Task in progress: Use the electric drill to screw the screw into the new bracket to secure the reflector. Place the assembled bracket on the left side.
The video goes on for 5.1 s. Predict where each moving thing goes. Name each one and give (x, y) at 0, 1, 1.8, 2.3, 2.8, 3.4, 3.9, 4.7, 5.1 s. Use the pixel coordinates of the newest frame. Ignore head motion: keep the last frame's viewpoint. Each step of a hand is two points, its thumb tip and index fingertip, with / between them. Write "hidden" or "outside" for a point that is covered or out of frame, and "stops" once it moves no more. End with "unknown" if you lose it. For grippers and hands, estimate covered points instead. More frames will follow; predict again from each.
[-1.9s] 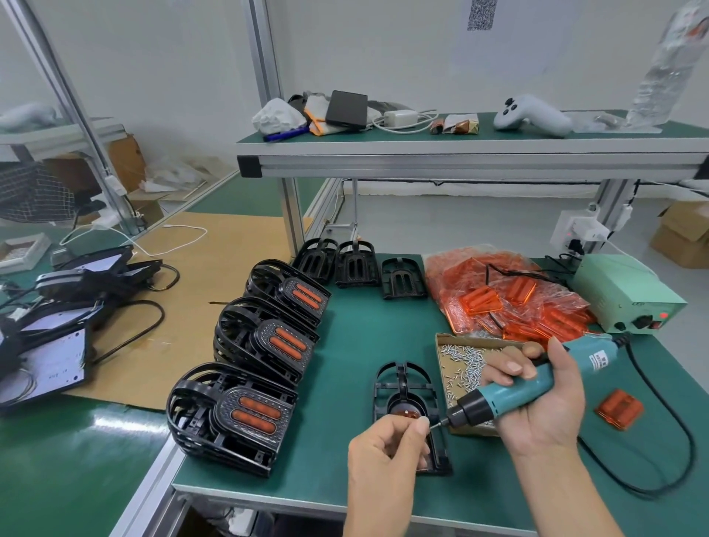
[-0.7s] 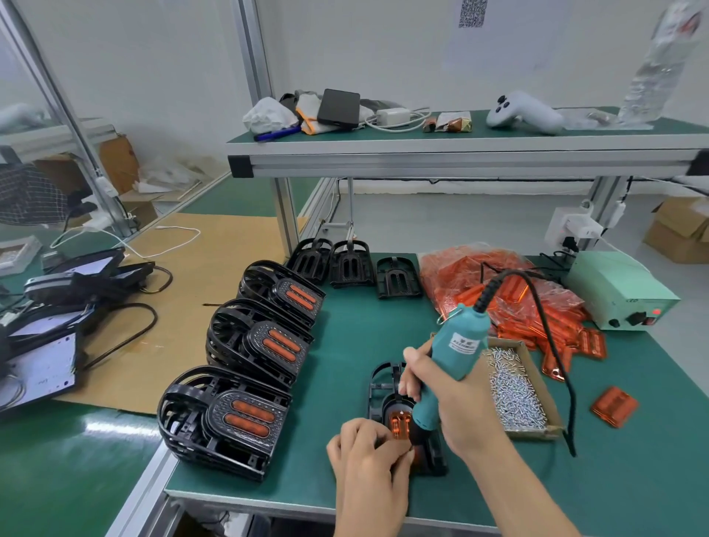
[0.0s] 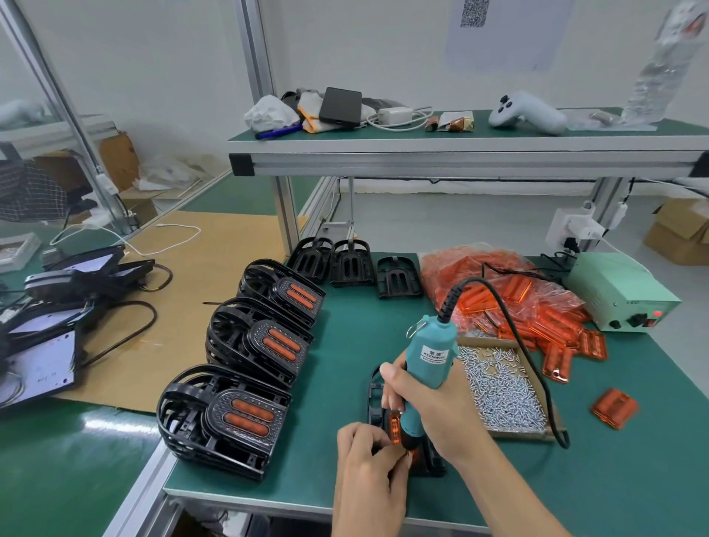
teal electric screwdriver: (424, 374) (491, 353) (534, 404) (532, 406) (531, 406) (530, 406) stops
black bracket with orange reflector: (401, 419) (406, 420) (386, 397) (363, 404) (325, 386) (223, 402) stops
left hand: (409, 463)/(402, 460) (408, 465)/(407, 452) (415, 426)/(385, 398) (348, 394)/(327, 426) (315, 402)/(309, 428) (231, 414)/(210, 440) (225, 426)/(214, 462) (402, 323)/(401, 323) (402, 315)/(414, 282)
right hand: (383, 363)/(398, 391) (463, 327)/(462, 342) (548, 364)/(541, 376) (546, 364)/(539, 376) (542, 364)/(537, 376) (538, 363)/(532, 376) (541, 365)/(535, 376) stops

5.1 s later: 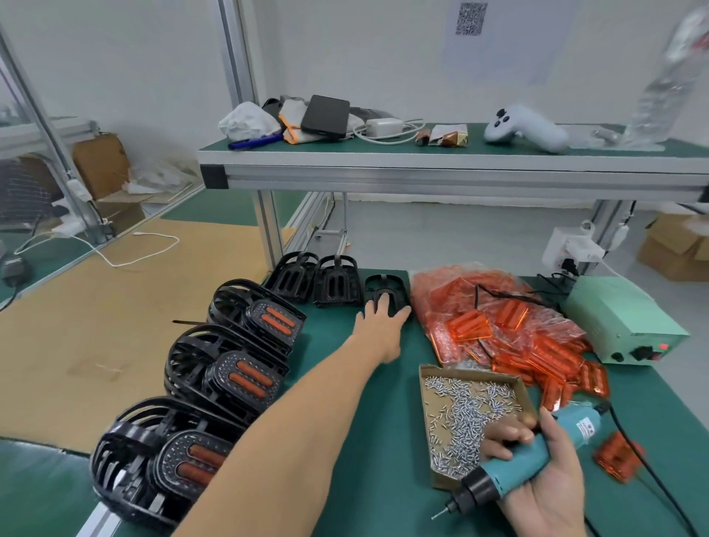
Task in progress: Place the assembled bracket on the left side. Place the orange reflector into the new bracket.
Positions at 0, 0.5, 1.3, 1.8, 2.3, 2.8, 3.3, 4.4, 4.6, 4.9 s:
black plastic bracket: (387, 292) (386, 313) (374, 435) (380, 437) (380, 469) (379, 482) (386, 484) stops
orange reflector: hidden hidden hidden hidden hidden hidden hidden (467, 324) (439, 333) (383, 465)
left hand: (389, 341)/(402, 305) (400, 353)/(398, 334) (407, 456)/(385, 423) (379, 385)/(366, 390) (352, 394)/(378, 418) (363, 409)/(344, 439) (379, 361)/(372, 357) (464, 332)/(462, 321) (444, 342)/(436, 336) (396, 494)/(382, 483)
right hand: (548, 420)/(532, 424) (541, 419)/(529, 425) (524, 408)/(521, 424) (522, 406)/(521, 422) (524, 408)/(522, 424) (526, 406)/(522, 423) (523, 408)/(520, 425) stops

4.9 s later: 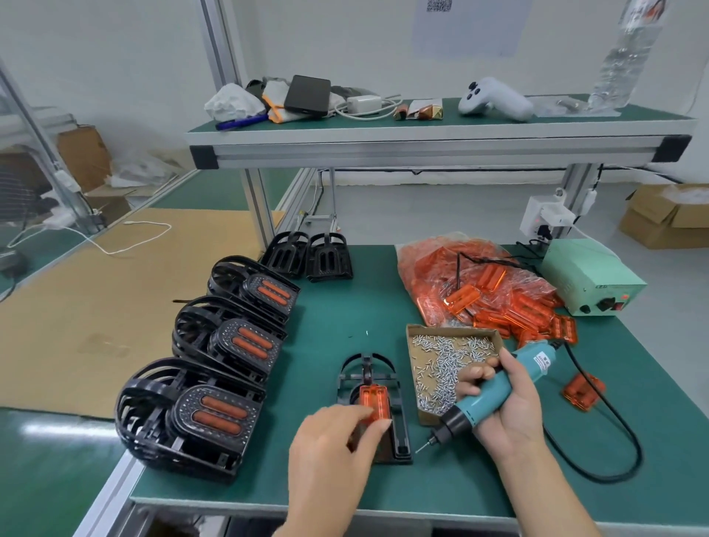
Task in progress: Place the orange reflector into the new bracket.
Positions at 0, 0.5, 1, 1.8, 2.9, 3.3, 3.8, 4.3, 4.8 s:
orange reflector: (374, 403) (370, 420) (371, 425) (369, 426) (363, 426) (368, 422) stops
left hand: (386, 424)/(374, 418) (377, 451)/(366, 445) (384, 448)/(381, 426) (382, 447)/(381, 425) (362, 449)/(362, 446) (374, 444)/(371, 450) (382, 458)/(373, 430) (381, 442)/(381, 421) (360, 351)/(365, 354)

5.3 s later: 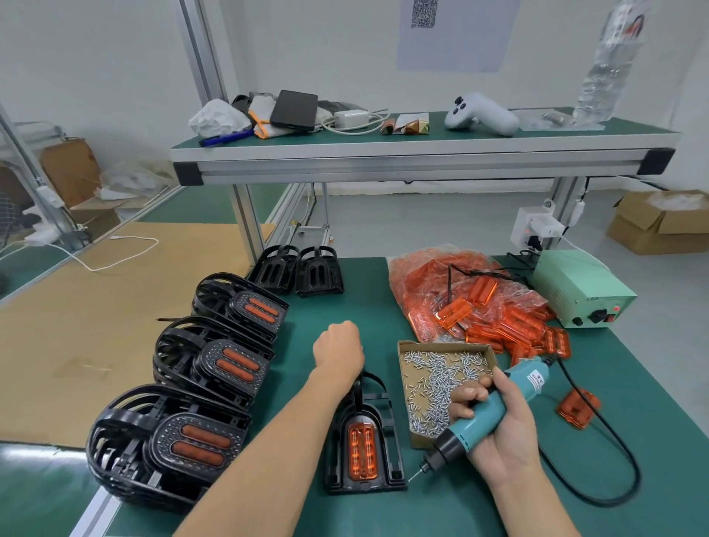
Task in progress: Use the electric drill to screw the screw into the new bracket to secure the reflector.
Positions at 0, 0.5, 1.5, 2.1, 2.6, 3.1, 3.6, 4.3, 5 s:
teal electric screwdriver: (486, 415) (487, 416) (486, 396) (465, 391) (426, 346) (397, 344) (374, 345) (368, 345) (366, 346)
small silver screw: (367, 344) (377, 337) (388, 445) (370, 454) (368, 423) hidden hidden hidden hidden
left hand: (352, 348)/(351, 346) (376, 340)/(379, 338) (376, 443)/(387, 459) (358, 446)/(375, 474) (365, 426)/(365, 426) (366, 426)/(363, 429) (361, 424)/(359, 420) (361, 439)/(354, 421) (376, 502)/(368, 475)
right hand: (486, 369)/(484, 384) (486, 369)/(485, 385) (492, 351)/(486, 366) (457, 351)/(455, 369) (397, 324)/(406, 331) (362, 325)/(370, 339) (338, 330)/(343, 353) (333, 331)/(340, 352) (330, 335)/(335, 353)

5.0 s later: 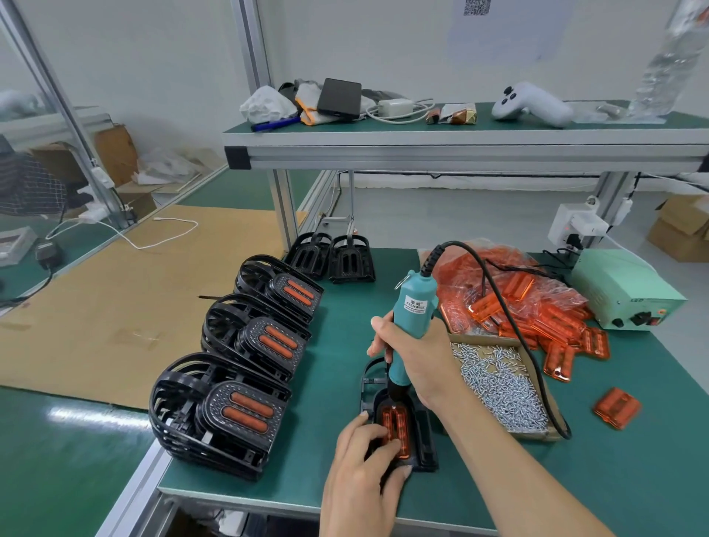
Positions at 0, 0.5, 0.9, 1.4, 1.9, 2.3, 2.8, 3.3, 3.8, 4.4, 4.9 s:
teal electric screwdriver: (409, 329) (400, 335) (481, 325) (529, 397) (528, 398) (530, 400) (529, 403) (516, 400) (503, 389) (444, 361) (423, 367)
left hand: (407, 481)/(401, 455) (409, 482)/(404, 456) (411, 483)/(404, 457) (442, 394)/(443, 393) (454, 399)/(453, 385) (471, 385)/(462, 398) (410, 446)/(420, 466) (401, 456)/(413, 470) (401, 462)/(410, 467) (407, 453)/(401, 447) (399, 453)/(394, 452)
right hand: (374, 316)/(378, 334) (361, 330)/(364, 348) (459, 295)/(461, 306) (528, 354)/(524, 370) (527, 355)/(526, 370) (529, 357)/(526, 373) (535, 361)/(533, 376) (518, 356)/(516, 372) (497, 349)/(494, 366) (405, 344)/(413, 357) (385, 349)/(391, 367)

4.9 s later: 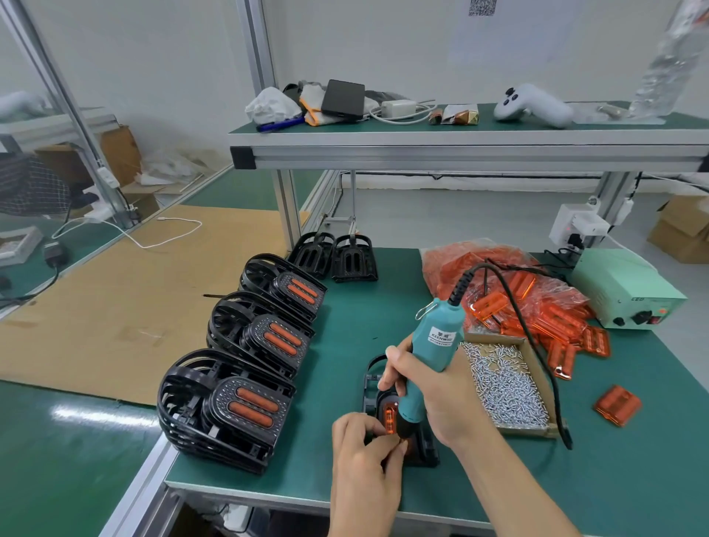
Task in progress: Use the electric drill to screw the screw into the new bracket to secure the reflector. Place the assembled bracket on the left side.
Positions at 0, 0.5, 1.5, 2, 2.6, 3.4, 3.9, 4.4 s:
teal electric screwdriver: (427, 362) (420, 370) (523, 379) (530, 396) (526, 396) stops
black plastic bracket: (398, 412) (398, 411) (398, 409) (383, 390) (350, 395) (353, 368) (358, 357) (370, 330)
orange reflector: (391, 421) (391, 421) (397, 427) (378, 404) (349, 407) (351, 380) (359, 368) hidden
left hand: (402, 448)/(397, 447) (401, 456)/(394, 446) (429, 467)/(403, 448) (400, 422)/(390, 419) (364, 440)/(308, 413) (405, 427)/(379, 399) (406, 388)/(385, 358) (398, 314)/(378, 301)
right hand: (389, 345)/(395, 362) (378, 360)/(388, 380) (546, 340)/(535, 349) (551, 356)/(542, 368) (542, 358)/(537, 372) (542, 359)/(533, 372) (542, 361)/(534, 372) (517, 356)/(495, 346)

